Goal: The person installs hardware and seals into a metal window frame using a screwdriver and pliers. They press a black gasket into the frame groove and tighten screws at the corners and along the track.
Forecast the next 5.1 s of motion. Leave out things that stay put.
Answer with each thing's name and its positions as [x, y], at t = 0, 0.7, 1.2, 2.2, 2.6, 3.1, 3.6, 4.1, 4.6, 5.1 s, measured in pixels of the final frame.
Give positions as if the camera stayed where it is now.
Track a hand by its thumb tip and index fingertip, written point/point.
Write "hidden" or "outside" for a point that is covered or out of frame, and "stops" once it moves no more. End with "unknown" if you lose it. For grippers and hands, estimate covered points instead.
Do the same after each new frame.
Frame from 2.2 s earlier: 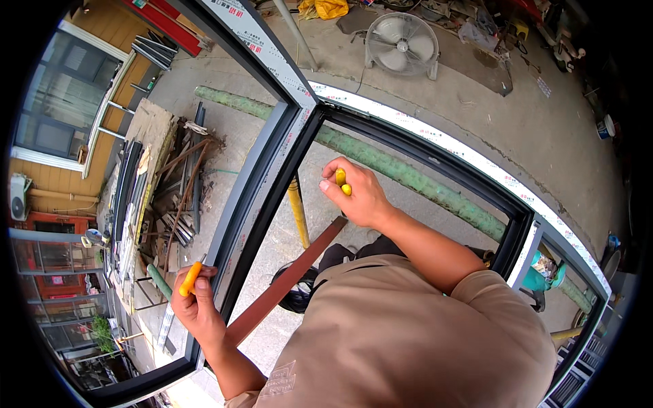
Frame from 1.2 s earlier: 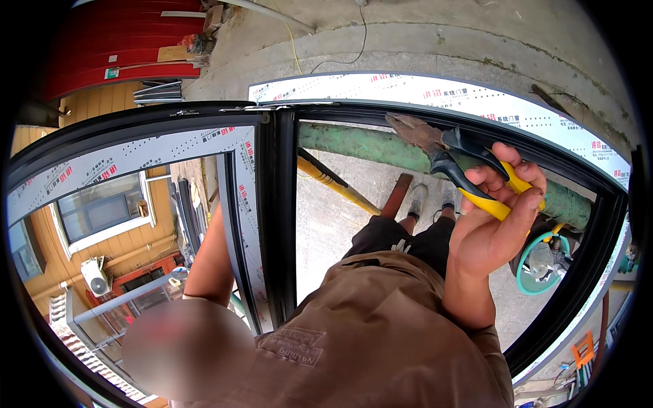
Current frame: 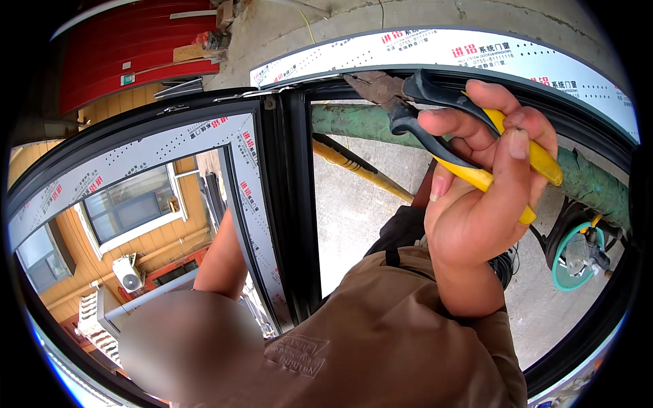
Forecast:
yellow and black pliers: [439, 124] [434, 118] [480, 201] [317, 200] [288, 203] [211, 231] [212, 224] stops
yellow T-handle hex screwdriver: hidden hidden hidden [315, 240] [319, 221] [309, 112] [299, 103] [289, 103] stops
left hand: [253, 130]/[272, 128] [245, 122]/[266, 118] [221, 138]/[239, 132] [340, 266]/[344, 253] [349, 244]/[328, 224] [246, 241]/[239, 238] [230, 245]/[227, 234] [234, 246]/[229, 238] [233, 247]/[227, 237] [232, 245]/[227, 233]
right hand: [530, 143]/[512, 101] [540, 167]/[523, 118] [520, 250]/[485, 174] [321, 239]/[345, 152] [326, 236]/[341, 220] [308, 112]/[316, 121] [296, 101]/[299, 118] [279, 107]/[281, 133] [286, 110]/[304, 119] [284, 116]/[304, 124]

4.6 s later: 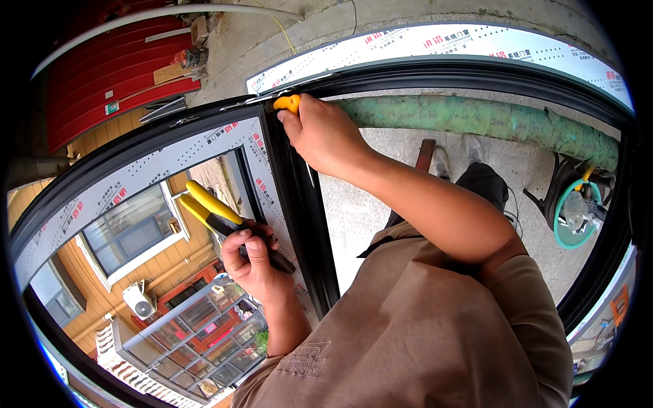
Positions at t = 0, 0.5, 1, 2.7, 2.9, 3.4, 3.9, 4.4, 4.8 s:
right hand: [284, 112]/[300, 118] [283, 117]/[301, 123] [276, 126]/[292, 127] [282, 123]/[296, 143] [282, 123]/[296, 142] [276, 122]/[287, 142] [276, 123]/[288, 146] [268, 121]/[279, 143] [272, 113]/[277, 148]

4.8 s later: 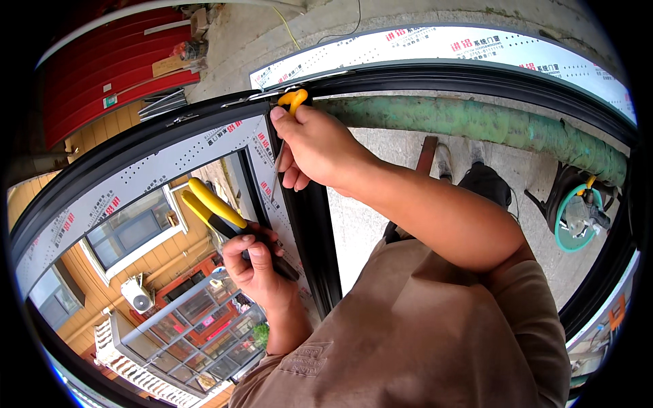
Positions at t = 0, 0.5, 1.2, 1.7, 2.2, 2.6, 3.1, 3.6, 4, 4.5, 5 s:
yellow T-handle hex screwdriver: [295, 101] [297, 102] [299, 104] [299, 101] [299, 98] [293, 98] [292, 100] [292, 104] [299, 101] [310, 99] [295, 234]
left hand: [254, 249]/[248, 239] [256, 250]/[249, 238] [254, 247]/[249, 238] [257, 248]/[249, 239] [258, 242]/[252, 234] [251, 243]/[246, 232] [248, 250]/[244, 238] [247, 254]/[242, 243] [260, 246]/[253, 239] [267, 236]/[260, 229] [270, 279]/[278, 232]
right hand: [278, 109]/[282, 147] [282, 124]/[310, 129] [297, 146]/[314, 120] [319, 134]/[327, 120] [320, 129]/[324, 117] [321, 124]/[322, 113] [319, 120]/[319, 114] [316, 130]/[322, 122] [317, 128]/[325, 118] [309, 125]/[325, 119] [311, 246]/[320, 228]

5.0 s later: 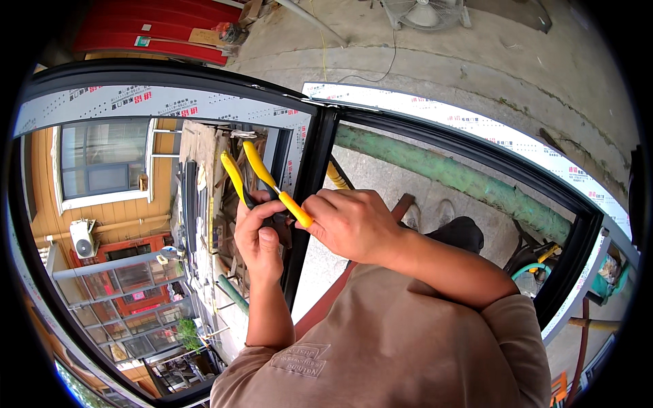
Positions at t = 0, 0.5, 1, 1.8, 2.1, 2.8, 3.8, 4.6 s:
yellow and black pliers: [257, 192] [295, 210] [331, 254] [316, 198] [299, 203] [314, 165] [341, 203] [342, 236]
yellow T-handle hex screwdriver: [296, 210] [288, 246] [298, 271] [221, 211] [237, 213] [242, 214] [252, 214] [260, 207]
left hand: [271, 232]/[281, 206] [278, 240]/[312, 224] [287, 267]/[314, 286] [247, 204]/[240, 191] [250, 212]/[249, 203] [260, 219]/[264, 214] [278, 213]/[268, 206] [282, 206]/[267, 194]
right hand: [305, 224]/[318, 212] [316, 247]/[326, 249] [317, 277]/[295, 234] [309, 243]/[315, 243] [304, 244]/[304, 245] [310, 209]/[312, 206] [307, 229]/[329, 205] [323, 229]/[332, 230]

